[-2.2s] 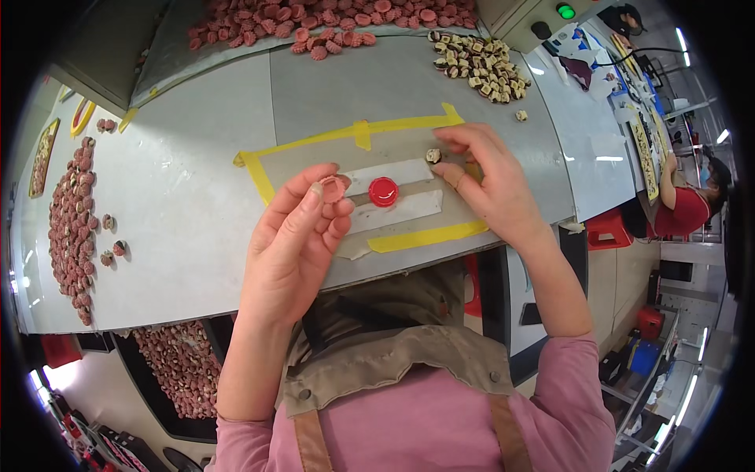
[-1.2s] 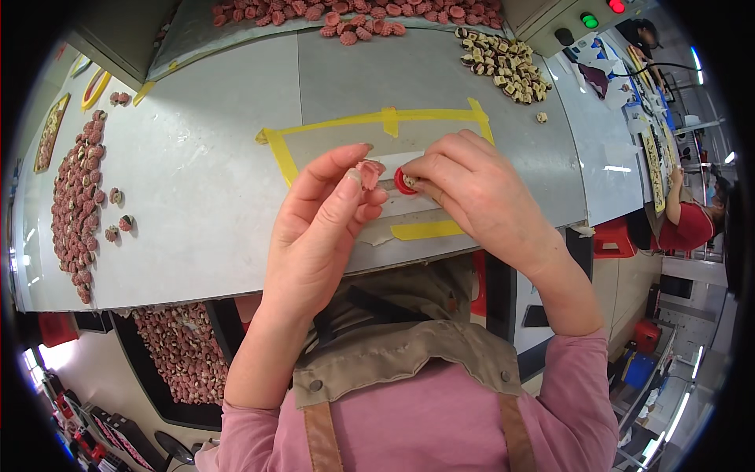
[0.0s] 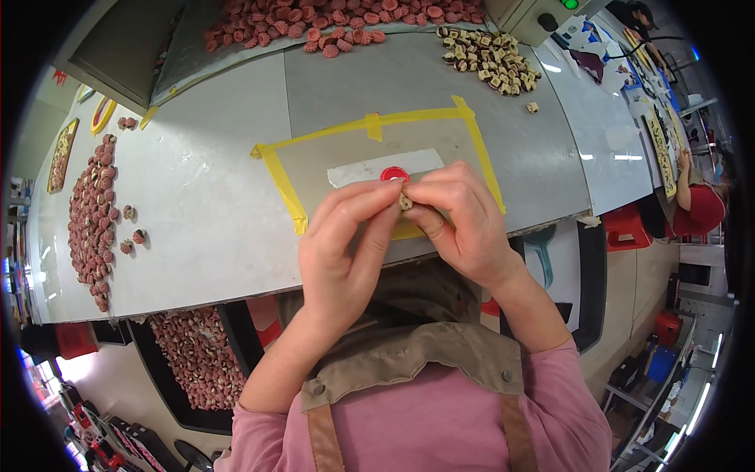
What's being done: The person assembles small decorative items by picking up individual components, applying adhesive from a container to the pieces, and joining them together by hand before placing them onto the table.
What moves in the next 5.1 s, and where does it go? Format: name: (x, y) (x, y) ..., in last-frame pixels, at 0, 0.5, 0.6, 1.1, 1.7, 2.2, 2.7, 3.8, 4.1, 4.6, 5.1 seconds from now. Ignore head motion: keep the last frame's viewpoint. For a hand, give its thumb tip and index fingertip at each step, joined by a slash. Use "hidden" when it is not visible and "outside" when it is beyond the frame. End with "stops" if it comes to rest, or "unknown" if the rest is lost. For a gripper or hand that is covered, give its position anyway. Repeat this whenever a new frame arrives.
pink ridged cap: (390, 199) (400, 213) (399, 205) (281, 200) (135, 204) stops
cream and brown figurine piece: (405, 202) (410, 214) (409, 207) (288, 203) (139, 209) stops
pink ridged cap: hidden hidden hidden hidden (328, 58) (308, 147) (361, 191) (378, 204) (389, 211) (243, 204) (120, 205)
cream and brown figurine piece: (532, 107) (532, 107) (532, 107) (506, 124) (456, 156) (460, 146) (383, 184) (386, 205) (399, 212) (240, 207) (123, 210)
pink ridged cap: hidden hidden hidden hidden hidden (363, 62) (363, 62) (363, 62) (363, 62) (363, 62) (345, 100)
left hand: (390, 213)/(395, 188) (423, 223)/(394, 157) (424, 217)/(399, 154) (239, 178)/(243, 153) (339, 69)/(331, 52) (315, 154)/(316, 128) (332, 190)/(351, 166) (363, 210)/(352, 165) (400, 227)/(357, 160) (246, 191)/(250, 169) (362, 74)/(363, 56)
right hand: (404, 214)/(412, 192) (406, 220)/(413, 191) (409, 210)/(413, 183) (532, 125)/(538, 105) (481, 172)/(470, 156) (471, 150)/(461, 135) (395, 191)/(385, 174) (378, 219)/(379, 179) (383, 231)/(384, 193) (466, 129)/(464, 103) (455, 106)/(449, 89)

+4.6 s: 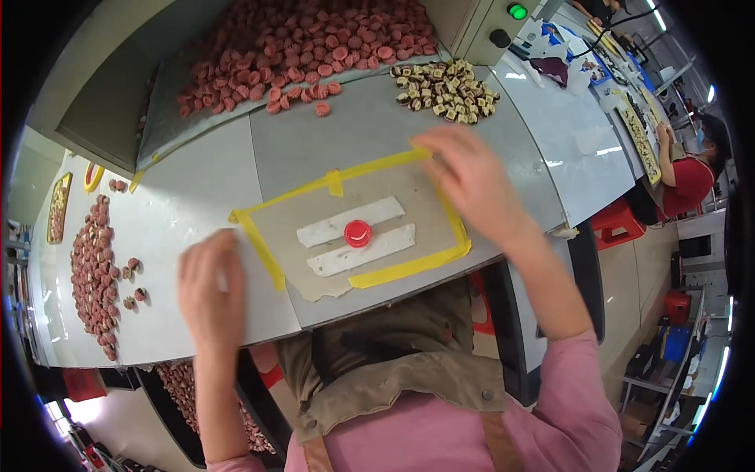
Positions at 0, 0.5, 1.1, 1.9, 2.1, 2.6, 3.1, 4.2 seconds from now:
pink ridged cap: (227, 269) (121, 273) (121, 273) (121, 273) (121, 273) (121, 273) (121, 273) hidden
cream and brown figurine piece: (220, 275) (125, 278) (125, 278) (125, 278) (125, 278) (125, 278) (125, 278) hidden
pink ridged cap: (322, 109) (307, 154) (288, 227) (315, 243) (311, 245) (335, 242) (349, 264) hidden
cream and brown figurine piece: hidden (403, 141) (417, 192) (348, 244) (346, 239) (336, 243) (352, 269) hidden
left hand: (228, 256)/(229, 236) (320, 129)/(319, 110) (285, 238)/(289, 212) (292, 259)/(303, 225) (286, 261)/(299, 230) (312, 256)/(323, 232) (331, 273)/(318, 223) (233, 168)/(227, 142)
right hand: (423, 173)/(418, 146) (412, 147)/(404, 132) (430, 197)/(423, 182) (362, 249)/(351, 235) (361, 244)/(350, 232) (348, 247)/(337, 232) (346, 282)/(343, 250) (400, 129)/(394, 113)

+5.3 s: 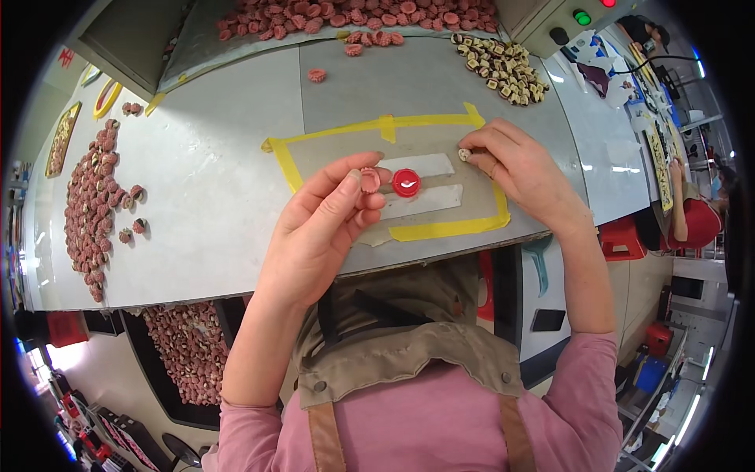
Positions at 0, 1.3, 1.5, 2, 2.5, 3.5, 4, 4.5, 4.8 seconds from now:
pink ridged cap: (369, 181) (371, 182) (378, 180) (402, 208) (363, 198) hidden hidden hidden hidden
cream and brown figurine piece: (464, 155) (388, 180) (387, 180) (411, 209) (373, 199) hidden hidden hidden hidden
pink ridged cap: (316, 76) (316, 76) (316, 76) (316, 76) (316, 76) (329, 133) (368, 186) (361, 184) (360, 183)
cream and brown figurine piece: hidden hidden hidden hidden hidden (465, 147) (455, 151) (410, 183) (401, 188)
left hand: (350, 178)/(370, 153) (354, 188)/(365, 163) (374, 198)/(369, 168) (400, 218)/(362, 150) (365, 206)/(360, 161) (325, 121)/(336, 119) (358, 186)/(371, 161) (341, 186)/(360, 157) (345, 189)/(358, 157)
right hand: (475, 162)/(468, 149) (401, 189)/(392, 168) (394, 194)/(391, 172) (394, 225)/(395, 190) (414, 207)/(416, 170) (478, 157)/(468, 141) (470, 160)/(466, 141) (425, 186)/(419, 170) (415, 194)/(408, 178)

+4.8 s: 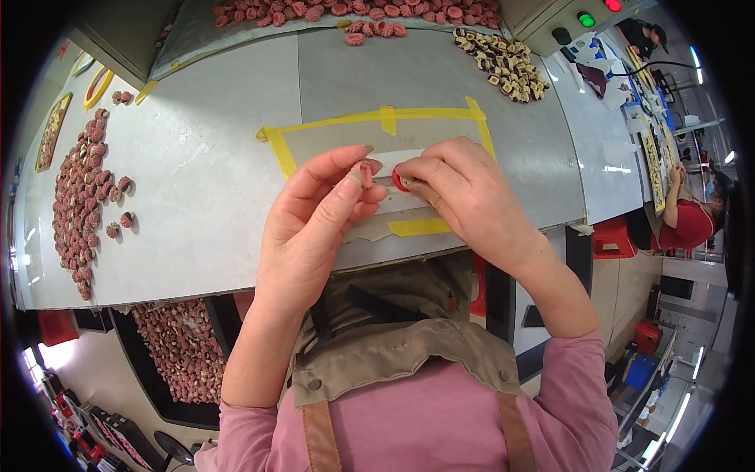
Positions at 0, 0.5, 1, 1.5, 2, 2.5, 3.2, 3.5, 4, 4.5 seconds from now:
pink ridged cap: (363, 175) (383, 177) (394, 195) (404, 196) (233, 158) (118, 146) stops
cream and brown figurine piece: (405, 181) (410, 170) (406, 195) (414, 198) (244, 161) (122, 150) stops
pink ridged cap: hidden hidden hidden hidden hidden (363, 38) (392, 180) (386, 177) (377, 177) (371, 176)
cream and brown figurine piece: hidden hidden hidden hidden hidden (472, 59) (469, 141) (468, 143) (407, 174) (401, 181)
left hand: (350, 179)/(363, 147) (370, 179)/(376, 155) (380, 195)/(379, 150) (411, 214)/(392, 147) (156, 149)/(152, 124) (368, 51)/(369, 34) (386, 187)/(397, 161) (365, 176)/(385, 151) (358, 180)/(374, 149) (356, 181)/(369, 148)
right hand: (418, 187)/(413, 171) (420, 177)/(409, 160) (400, 203)/(405, 168) (408, 205)/(408, 181) (491, 64)/(492, 47) (474, 68)/(477, 55) (471, 152)/(477, 131) (481, 147)/(472, 129) (420, 187)/(417, 165) (414, 188)/(405, 171)

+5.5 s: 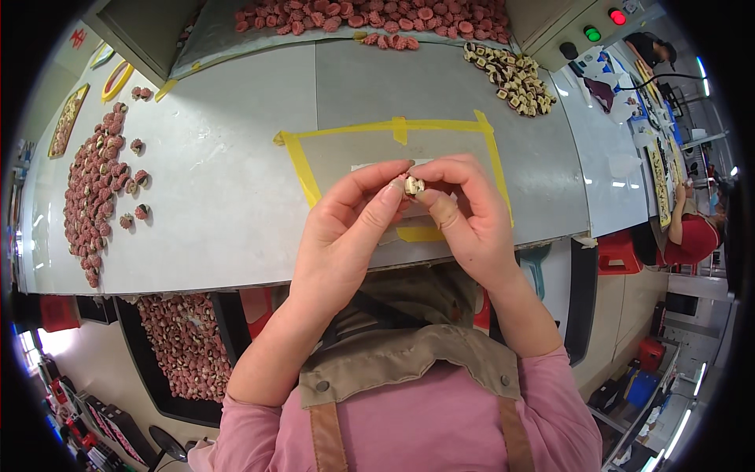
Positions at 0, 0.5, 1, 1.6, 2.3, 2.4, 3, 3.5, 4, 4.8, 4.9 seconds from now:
pink ridged cap: (401, 186) (412, 204) (414, 204) (316, 200) (338, 199) (311, 210) (311, 199) (319, 194) hidden hidden hidden
cream and brown figurine piece: (414, 185) (421, 206) (419, 207) (322, 203) (344, 202) (317, 211) (316, 203) (322, 200) hidden hidden hidden
left hand: (393, 190)/(403, 165) (400, 202)/(403, 161) (419, 219)/(412, 174) (322, 218)/(313, 188) (335, 218)/(327, 190) (330, 216)/(323, 188) (321, 211)/(311, 183) (326, 208)/(317, 178) unknown
right hand: (425, 195)/(420, 175) (415, 216)/(419, 181) (424, 217)/(427, 188) unknown

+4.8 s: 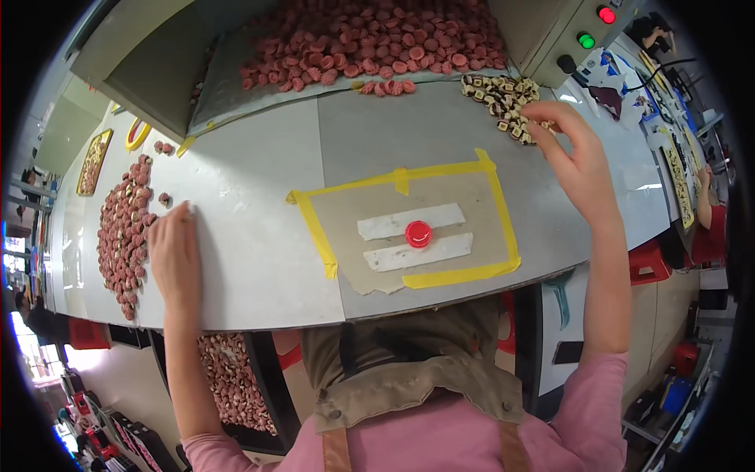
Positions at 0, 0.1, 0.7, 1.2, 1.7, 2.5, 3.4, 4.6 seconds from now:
cream and brown figurine piece: hidden hidden (478, 90) (468, 187) (473, 176) (427, 223) (408, 228) (380, 235)
left hand: (193, 223)/(189, 205) (190, 206)/(184, 183) (382, 122)/(376, 109) (327, 225)/(335, 206) (361, 228)/(375, 199) (350, 239)/(366, 206) (351, 238)/(364, 206) (362, 248)/(367, 225)
right hand: (536, 131)/(527, 113) (515, 109)/(508, 95) (479, 93)/(475, 82) (480, 193)/(473, 181) (484, 186)/(481, 169) (441, 227)/(434, 206) (423, 235)/(416, 217) (385, 250)/(381, 227)

